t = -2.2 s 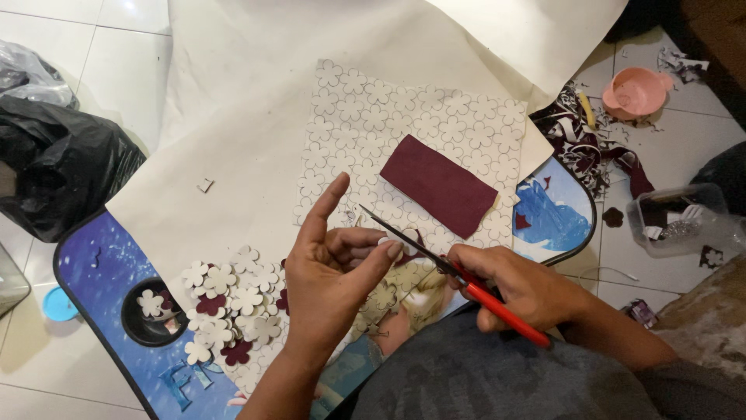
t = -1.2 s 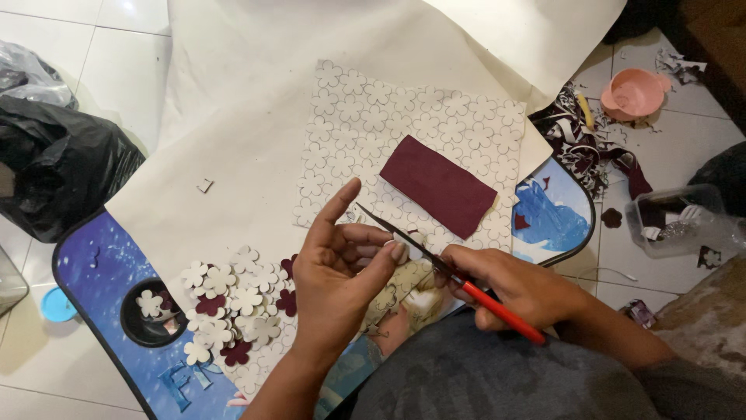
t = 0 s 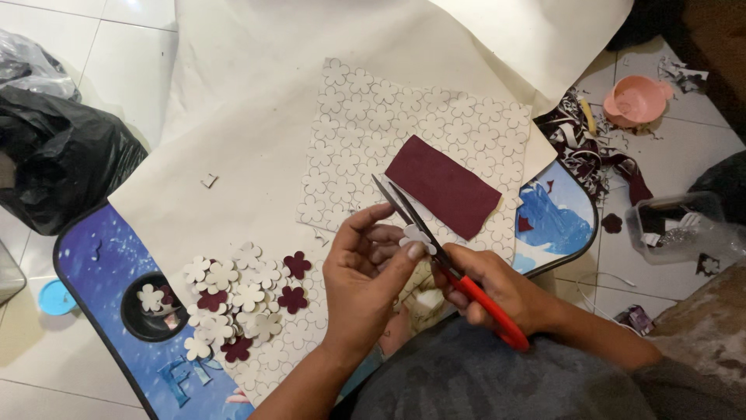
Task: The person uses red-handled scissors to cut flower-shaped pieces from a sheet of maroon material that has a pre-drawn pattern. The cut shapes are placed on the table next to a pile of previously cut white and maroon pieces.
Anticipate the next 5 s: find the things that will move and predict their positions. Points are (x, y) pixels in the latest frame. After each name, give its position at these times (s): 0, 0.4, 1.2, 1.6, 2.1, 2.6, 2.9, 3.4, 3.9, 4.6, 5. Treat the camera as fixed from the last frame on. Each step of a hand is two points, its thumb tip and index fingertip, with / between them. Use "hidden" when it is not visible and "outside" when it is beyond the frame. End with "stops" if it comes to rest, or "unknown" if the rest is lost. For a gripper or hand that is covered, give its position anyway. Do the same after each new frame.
red-handled scissors: (444, 259) (450, 262) (451, 267) (457, 258) (458, 248) (453, 258) (458, 256) (456, 254) (445, 254) stops
white flower cutout: (417, 240) (425, 251) (419, 255) (406, 248) (307, 250) stops
small maroon piece with white patterned back: hidden hidden hidden (418, 242) (419, 244) (379, 218) (349, 199) (358, 209) (403, 235) stops
left hand: (415, 249)/(394, 211) (423, 260)/(369, 193) (415, 262)/(358, 182) (403, 251)/(344, 167) (419, 262)/(411, 219) (407, 248)/(413, 227) (346, 215)/(308, 170) (353, 219)/(350, 200) (394, 243)/(394, 216) stops
right hand: (482, 307)/(444, 288) (485, 316)/(441, 250) (486, 317)/(452, 289) (481, 304)/(461, 281) (472, 301)/(464, 270) (474, 304)/(458, 277) (489, 303)/(448, 276) (484, 303)/(443, 272) (469, 308)/(438, 265) (478, 311)/(445, 274) (481, 310)/(445, 278)

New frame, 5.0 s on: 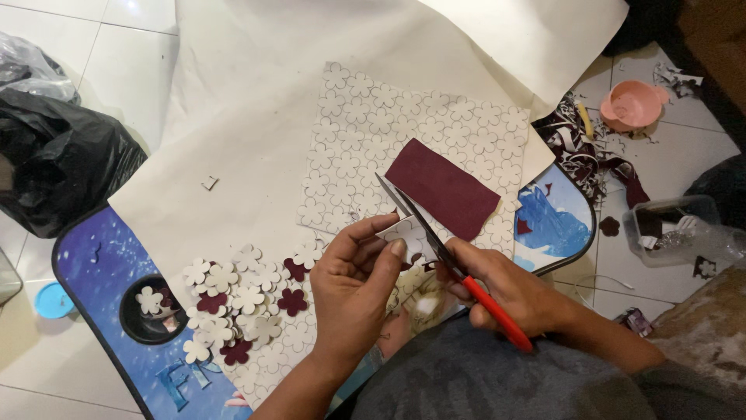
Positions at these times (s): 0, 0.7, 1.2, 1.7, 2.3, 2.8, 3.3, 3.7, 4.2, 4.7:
red-handled scissors: (446, 258) (449, 259) (451, 269) (450, 274) (449, 267) (446, 268) (444, 257) (444, 256) (448, 262) (451, 267)
small maroon piece with white patterned back: (406, 238) (402, 237) (392, 238) (388, 235) (399, 240) (406, 246) (423, 246) (419, 243) (420, 253) (413, 252)
left hand: (396, 247)/(395, 220) (393, 245)/(380, 205) (382, 239)/(359, 195) (373, 236)/(341, 186) (389, 240)/(370, 199) (394, 245)/(366, 193) (420, 257)/(403, 219) (418, 252)/(400, 217) (419, 260)/(394, 246) (408, 256)/(383, 239)
right hand: (480, 312)/(444, 281) (481, 311)/(450, 285) (486, 316)/(459, 293) (480, 326)/(459, 293) (479, 322)/(444, 285) (471, 317)/(441, 283) (472, 315)/(432, 241) (473, 311)/(434, 276) (482, 314)/(438, 263) (486, 312)/(446, 286)

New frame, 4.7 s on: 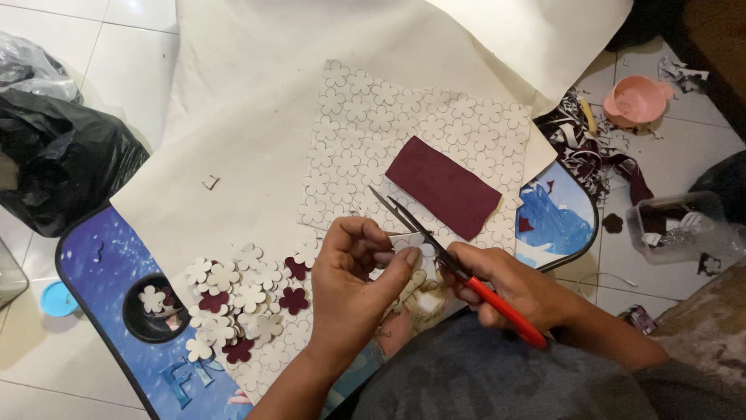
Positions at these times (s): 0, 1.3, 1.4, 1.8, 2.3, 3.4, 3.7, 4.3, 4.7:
small maroon piece with white patterned back: (414, 251) (396, 250) (394, 250) (383, 241) (398, 245) (390, 239) (403, 241) (418, 245) (415, 242)
left hand: (409, 254)/(384, 238) (401, 249)/(374, 231) (398, 248)/(373, 228) (383, 239)/(355, 211) (408, 255)/(378, 210) (390, 242)/(358, 198) (406, 253)/(372, 204) (426, 260)/(416, 258) (425, 256)/(417, 248)
right hand: (488, 310)/(448, 284) (490, 313)/(449, 290) (492, 313)/(451, 291) (489, 317)/(461, 295) (483, 316)/(444, 277) (483, 321)/(452, 289) (475, 322)/(441, 281) (489, 312)/(431, 281) (476, 312)/(447, 287)

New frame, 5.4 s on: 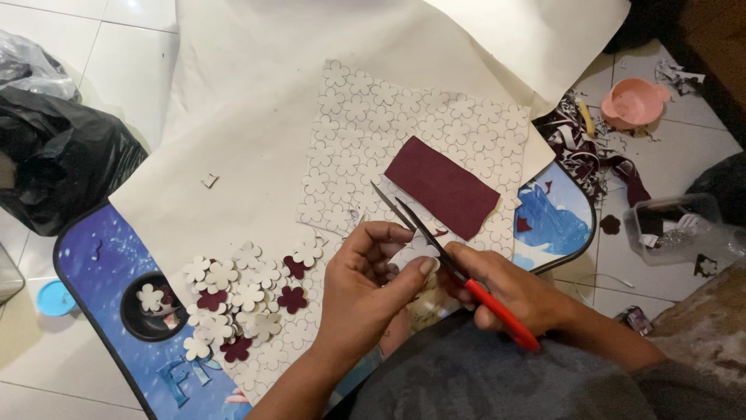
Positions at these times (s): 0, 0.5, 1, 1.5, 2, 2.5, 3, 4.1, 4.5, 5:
small maroon piece with white patterned back: (415, 253) (404, 248) (396, 244) (396, 251) (386, 243) (373, 237) (395, 229) (393, 233) (395, 234) (402, 240)
left hand: (424, 265)/(411, 238) (409, 257)/(394, 231) (395, 246)/(382, 223) (405, 255)/(381, 219) (394, 249)/(367, 211) (389, 244)/(349, 199) (399, 250)/(355, 190) (396, 255)/(350, 182) (392, 256)/(345, 178) (411, 256)/(378, 196)
right hand: (485, 315)/(440, 279) (484, 307)/(449, 287) (483, 311)/(459, 295) (475, 319)/(440, 285) (485, 318)/(453, 295) (478, 316)/(453, 292) (478, 316)/(437, 286) (482, 319)/(448, 290) (478, 324)/(450, 291) (480, 313)/(438, 288)

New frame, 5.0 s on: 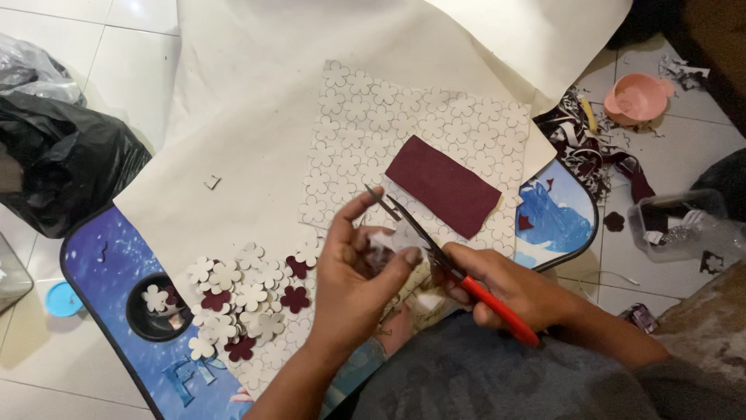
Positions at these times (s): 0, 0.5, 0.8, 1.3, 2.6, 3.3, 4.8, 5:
small maroon piece with white patterned back: (402, 239) (415, 239) (418, 242) (411, 249) (388, 241) (402, 232) (413, 236) (407, 238)
left hand: (411, 255)/(378, 196) (411, 248)/(385, 202) (417, 253)/(393, 208) (410, 250)/(376, 197) (392, 247)/(350, 187) (409, 247)/(368, 202) (402, 248)/(360, 192) (399, 245)/(356, 189)
right hand: (480, 312)/(440, 287) (486, 312)/(444, 285) (485, 313)/(450, 287) (478, 312)/(446, 285) (486, 324)/(459, 296) (475, 313)/(442, 283) (470, 318)/(448, 282) (482, 315)/(447, 288)

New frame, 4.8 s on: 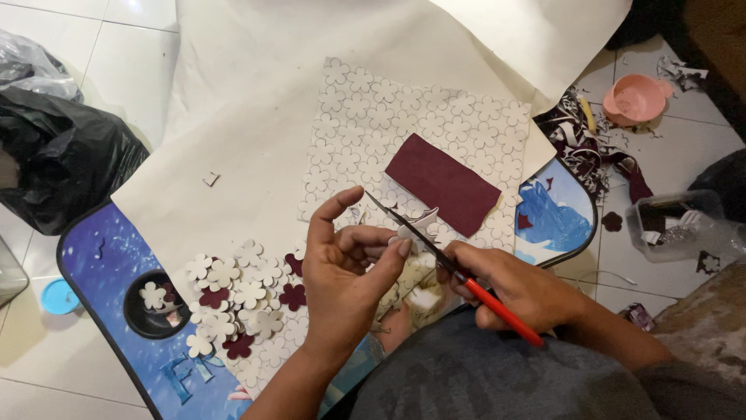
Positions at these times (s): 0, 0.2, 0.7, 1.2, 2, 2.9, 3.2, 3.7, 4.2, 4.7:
small maroon piece with white patterned back: (413, 234) (406, 237) (398, 238) (412, 235) (418, 232) (423, 245) (418, 245) (404, 243) (399, 239) (404, 248)
left hand: (401, 246)/(360, 190) (399, 244)/(356, 187) (389, 239)/(346, 185) (414, 252)/(382, 201) (420, 250)/(398, 209) (417, 250)/(382, 200) (411, 251)/(376, 201) (398, 243)/(362, 191) (394, 239)/(355, 189) (410, 255)/(373, 196)
right hand: (469, 316)/(447, 281) (481, 314)/(446, 287) (487, 317)/(458, 290) (479, 313)/(435, 278) (483, 304)/(450, 287) (487, 309)/(439, 278) (485, 305)/(440, 283) (487, 308)/(455, 289) (480, 309)/(454, 289) (477, 312)/(447, 284)

